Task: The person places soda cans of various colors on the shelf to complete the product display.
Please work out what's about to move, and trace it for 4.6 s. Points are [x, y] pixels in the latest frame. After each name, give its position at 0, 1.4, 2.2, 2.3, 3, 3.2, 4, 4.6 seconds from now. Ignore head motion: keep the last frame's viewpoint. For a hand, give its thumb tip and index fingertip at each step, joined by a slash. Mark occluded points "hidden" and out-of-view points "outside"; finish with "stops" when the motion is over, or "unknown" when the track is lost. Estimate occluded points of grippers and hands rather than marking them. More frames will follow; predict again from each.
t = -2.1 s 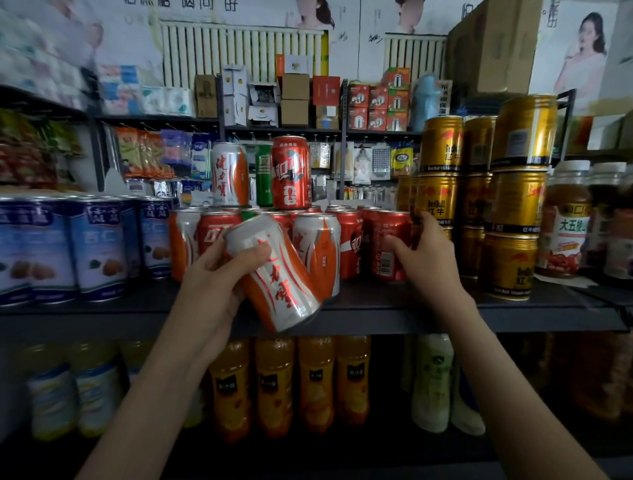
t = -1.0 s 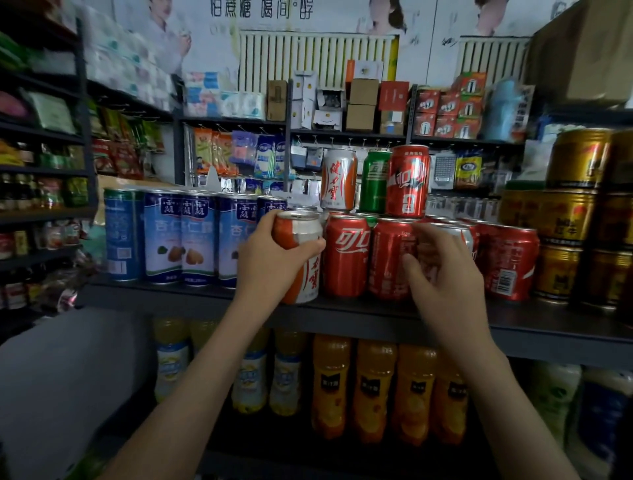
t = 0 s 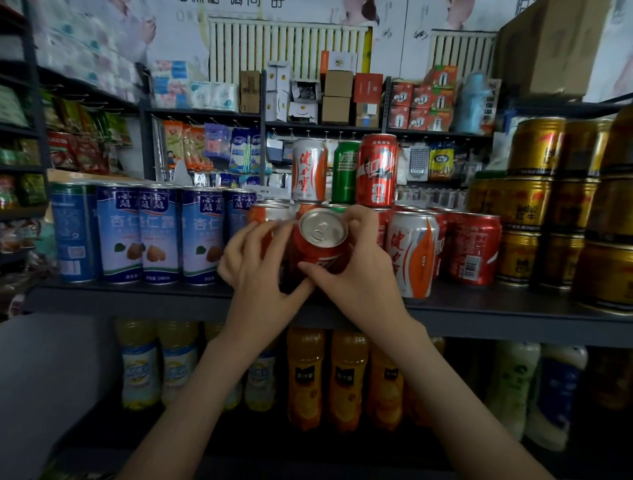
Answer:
red cola can: [318, 247] [451, 254] stops
red cola can: [380, 233] [363, 248] [344, 251] [354, 260] [457, 289] [518, 277] [516, 261] [508, 259]
left hand: [317, 269]/[293, 221] [382, 250]/[341, 213] [343, 242]/[337, 232] [358, 244]/[349, 239] [441, 278]/[438, 281] [442, 274]/[444, 273] [439, 265]/[383, 237] [431, 264]/[397, 239]
right hand: [300, 265]/[333, 217] [445, 238]/[462, 202] [428, 253]/[417, 225] [403, 263]/[386, 235] [460, 280]/[444, 265] [525, 273]/[509, 246] [501, 249]/[515, 234] [498, 242]/[547, 198]

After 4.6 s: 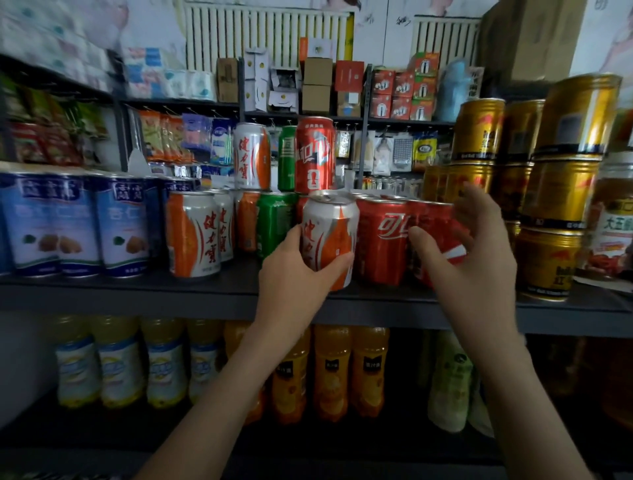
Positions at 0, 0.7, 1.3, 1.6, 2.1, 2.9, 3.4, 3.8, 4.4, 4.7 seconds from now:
white and orange soda can: [194, 235] [194, 235] [188, 232] [186, 230] [188, 229] [195, 230] [195, 232] [189, 231] [190, 149] [206, 144]
white and orange soda can: [329, 242] [238, 229] [219, 234] [216, 233] [218, 234] [230, 235] [230, 235] [248, 234] [241, 235] [242, 235]
left hand: [352, 251]/[323, 226] [254, 269]/[231, 204] [203, 242]/[168, 207] [198, 242]/[163, 207] [200, 244]/[161, 205] [208, 242]/[164, 182] [203, 230]/[168, 172] [203, 229]/[168, 183] [199, 147]/[167, 98] [217, 139]/[186, 93]
right hand: [412, 227]/[464, 180] [238, 247]/[252, 224] [219, 236]/[235, 221] [218, 233]/[231, 220] [213, 250]/[239, 218] [223, 251]/[251, 207] [227, 252]/[253, 183] [243, 251]/[271, 193] [239, 251]/[263, 187] [234, 251]/[251, 212]

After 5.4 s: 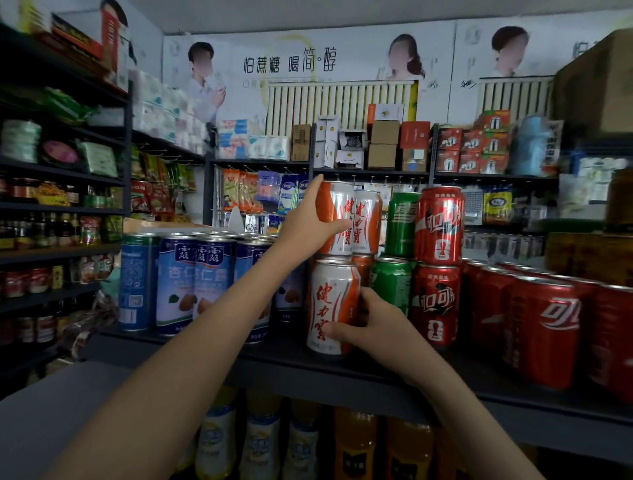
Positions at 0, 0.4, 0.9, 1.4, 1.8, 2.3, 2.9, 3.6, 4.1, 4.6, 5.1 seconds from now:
left hand: [354, 221]/[322, 173] [340, 237]/[322, 202] [374, 290]/[369, 253] outside outside outside outside outside [158, 407]/[174, 369] [116, 243]/[145, 222] [167, 240]/[201, 231]
right hand: [321, 326]/[336, 290] [318, 325]/[335, 291] [389, 324]/[389, 289] outside outside outside outside outside [201, 375]/[206, 333] [240, 252]/[244, 217] [236, 246]/[241, 224]

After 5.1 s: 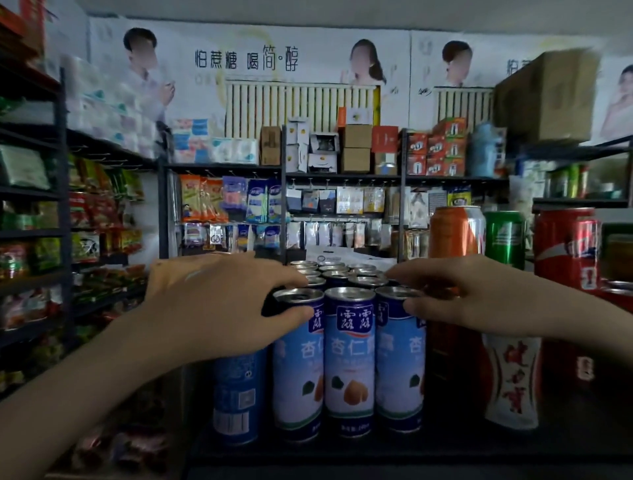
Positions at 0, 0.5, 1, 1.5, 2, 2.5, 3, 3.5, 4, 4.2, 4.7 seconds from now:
left hand: [326, 313]/[323, 282] [321, 250]/[333, 261] [366, 305]/[359, 300] [314, 256]/[323, 258] [307, 284]/[317, 276] [323, 289]/[334, 278] [345, 291]/[359, 282] [338, 290]/[360, 287] [339, 289]/[358, 288] [347, 275]/[360, 285] [398, 304]/[396, 281]
right hand: [398, 304]/[374, 268] [385, 259]/[359, 260] [373, 283]/[348, 271] [358, 289]/[349, 264] [333, 284]/[344, 267] [360, 252]/[354, 243] [400, 289]/[376, 271] [378, 287]/[381, 269] [363, 282]/[362, 256] [366, 262]/[365, 254] [405, 321]/[387, 285]

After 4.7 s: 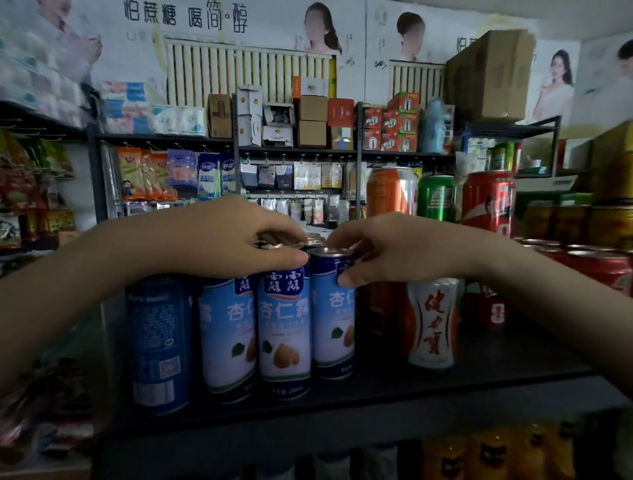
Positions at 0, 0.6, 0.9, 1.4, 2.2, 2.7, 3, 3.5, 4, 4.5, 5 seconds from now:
white and orange soda can: [392, 201] [392, 201] [392, 201] [392, 201] [392, 201] [392, 201] [395, 210] [420, 207] [427, 216] [479, 289] [478, 304]
white and orange soda can: [431, 317] [431, 317] [433, 315] [411, 308] [401, 309] [398, 300] [387, 298] [378, 307] [390, 301] [405, 314] [408, 318]
left hand: [319, 258]/[326, 239] [446, 326]/[429, 277] [480, 323]/[418, 265] [462, 320]/[405, 281] [452, 322]/[388, 283] [458, 319]/[398, 270] [448, 318]/[376, 265] [436, 326]/[368, 273] [440, 314]/[381, 276] [459, 330]/[400, 291] [460, 328]/[398, 243]
right hand: [334, 278]/[320, 246] [462, 298]/[464, 250] [486, 320]/[474, 275] [495, 335]/[479, 288] [470, 310]/[458, 272] [428, 200]/[444, 172] [383, 201]/[414, 184] [404, 208]/[427, 192] [411, 218]/[430, 201] [475, 298]/[474, 260] [474, 321]/[479, 264]

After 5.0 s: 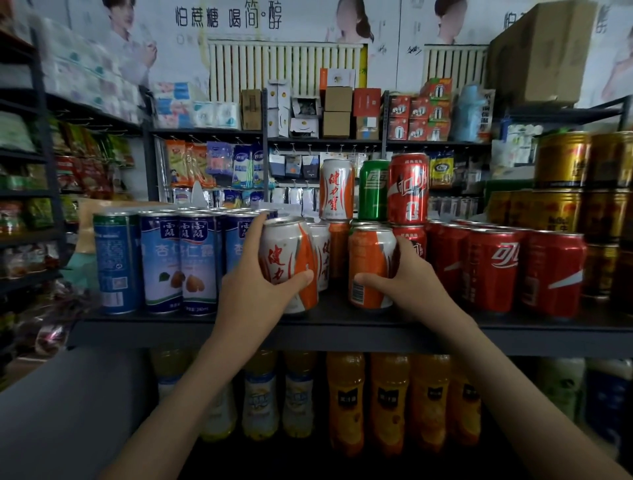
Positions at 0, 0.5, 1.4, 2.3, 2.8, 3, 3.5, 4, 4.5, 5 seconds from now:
white and orange soda can: [372, 267] [372, 271] [372, 271] [371, 268] [360, 268] [345, 267] [333, 262] stops
white and orange soda can: [289, 266] [221, 217] [179, 199] [289, 270] stops
white and orange soda can: [316, 256] [308, 257] [291, 260] hidden hidden hidden hidden hidden hidden hidden
left hand: [313, 272]/[266, 205] [252, 225]/[217, 154] [219, 210]/[188, 143] [319, 280]/[285, 213] [318, 275]/[267, 213] [323, 273]/[273, 211] [316, 261]/[288, 212] [312, 186]/[297, 163] [319, 218]/[313, 199] [317, 224]/[310, 223]
right hand: [355, 277]/[381, 234] [314, 226]/[301, 206] [267, 227]/[300, 230] [357, 237]/[366, 222] [357, 249]/[354, 220] [348, 256]/[338, 221] [342, 255]/[326, 216] [332, 189]/[347, 157] [318, 187]/[348, 182] [320, 188]/[333, 190]

